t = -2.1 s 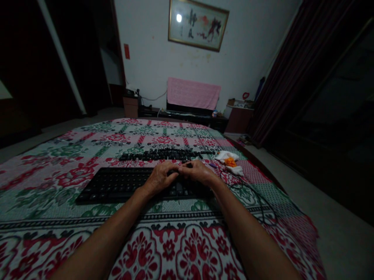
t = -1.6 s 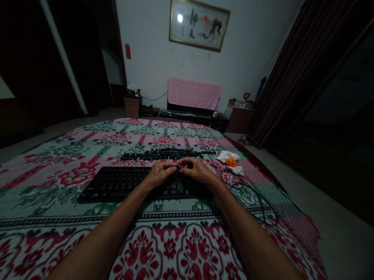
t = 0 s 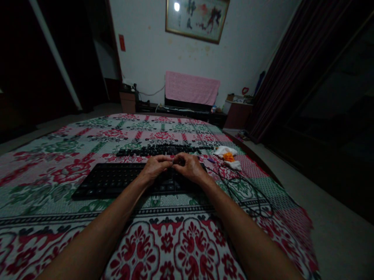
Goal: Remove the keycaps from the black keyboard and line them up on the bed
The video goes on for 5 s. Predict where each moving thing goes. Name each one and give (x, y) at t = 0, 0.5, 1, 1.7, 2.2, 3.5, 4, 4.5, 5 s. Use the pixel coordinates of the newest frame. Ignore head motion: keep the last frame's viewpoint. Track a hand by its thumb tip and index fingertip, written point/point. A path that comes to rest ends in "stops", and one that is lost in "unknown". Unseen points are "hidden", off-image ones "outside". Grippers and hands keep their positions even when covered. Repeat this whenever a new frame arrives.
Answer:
small black prying tool: (180, 162) (182, 161) (194, 158) hidden hidden hidden hidden (175, 171) (173, 172)
black keycap: (172, 162) (174, 161) (189, 158) (178, 155) (178, 155) hidden hidden hidden hidden
left hand: (174, 163)/(173, 160) (171, 161)/(171, 160) (155, 162)/(158, 162) (155, 163)/(158, 163) (155, 163)/(157, 163) (155, 170)/(157, 167) stops
right hand: (175, 165)/(174, 162) (177, 163)/(176, 159) (190, 160)/(188, 156) (180, 158)/(177, 155) (180, 158)/(177, 154) (169, 168)/(167, 170) (170, 169)/(165, 168) (169, 178)/(168, 174) (166, 178)/(166, 176)

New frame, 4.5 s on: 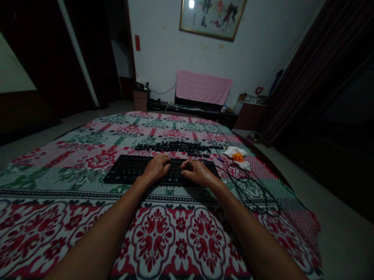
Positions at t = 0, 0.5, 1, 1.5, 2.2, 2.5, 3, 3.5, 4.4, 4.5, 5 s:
small black prying tool: (188, 166) (186, 167) (191, 156) (189, 160) (202, 157) (202, 157) (201, 157) (197, 158) (176, 166) (176, 165) (174, 163)
black keycap: hidden hidden hidden (179, 167) (181, 152) (181, 152) (181, 152) hidden hidden hidden hidden
left hand: (169, 165)/(171, 161) (170, 165)/(172, 162) (169, 165)/(174, 159) (176, 169)/(180, 166) (180, 154)/(183, 152) (179, 154)/(181, 154) (180, 154)/(182, 155) (168, 155)/(169, 155) (163, 162)/(164, 159) stops
right hand: (183, 172)/(181, 169) (181, 172)/(180, 170) (185, 158)/(185, 157) (186, 162)/(185, 162) (196, 157)/(195, 159) (195, 156)/(195, 159) (195, 157)/(195, 158) (190, 160)/(191, 158) (172, 170)/(169, 169) stops

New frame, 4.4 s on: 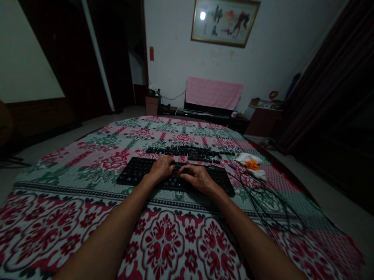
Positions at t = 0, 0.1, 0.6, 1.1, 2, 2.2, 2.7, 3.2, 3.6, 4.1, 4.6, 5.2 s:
small black prying tool: (186, 170) (186, 169) (184, 168) (196, 158) (203, 161) (205, 160) (205, 162) (205, 161) (205, 162) (205, 161) (195, 162) (183, 170)
black keycap: hidden hidden hidden hidden (184, 172) (183, 173) (181, 168) (186, 155) (187, 155) hidden hidden hidden
left hand: (173, 166)/(174, 163) (173, 166)/(174, 163) (173, 166)/(174, 163) (173, 165)/(178, 162) (182, 175)/(184, 173) (182, 175)/(184, 172) (181, 170)/(182, 168) (185, 158)/(186, 158) (186, 158)/(186, 159) (183, 157)/(184, 155) (170, 162)/(172, 160) (170, 162)/(172, 160)
right hand: (182, 175)/(179, 174) (182, 175)/(179, 174) (182, 174)/(178, 174) (191, 160)/(189, 159) (198, 162)/(197, 161) (200, 161)/(199, 160) (201, 162)/(199, 160) (201, 162)/(199, 161) (200, 162)/(199, 161) (200, 162)/(199, 161) (191, 165)/(187, 162) (179, 174)/(176, 174)

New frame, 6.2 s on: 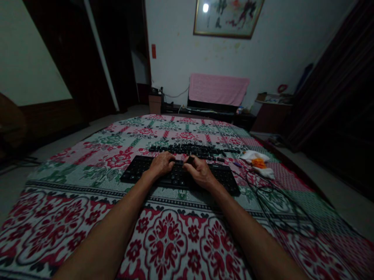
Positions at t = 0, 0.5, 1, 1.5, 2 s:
small black prying tool: (190, 160) (197, 159) (204, 159) stops
black keycap: hidden (186, 168) (181, 158) (184, 155) (185, 155)
left hand: (173, 162)/(176, 160) (185, 171)/(189, 172) (180, 161)/(184, 157) (184, 160)/(185, 156) (184, 157)/(186, 154)
right hand: (186, 164)/(184, 163) (193, 161)/(190, 161) (199, 160)/(198, 159) stops

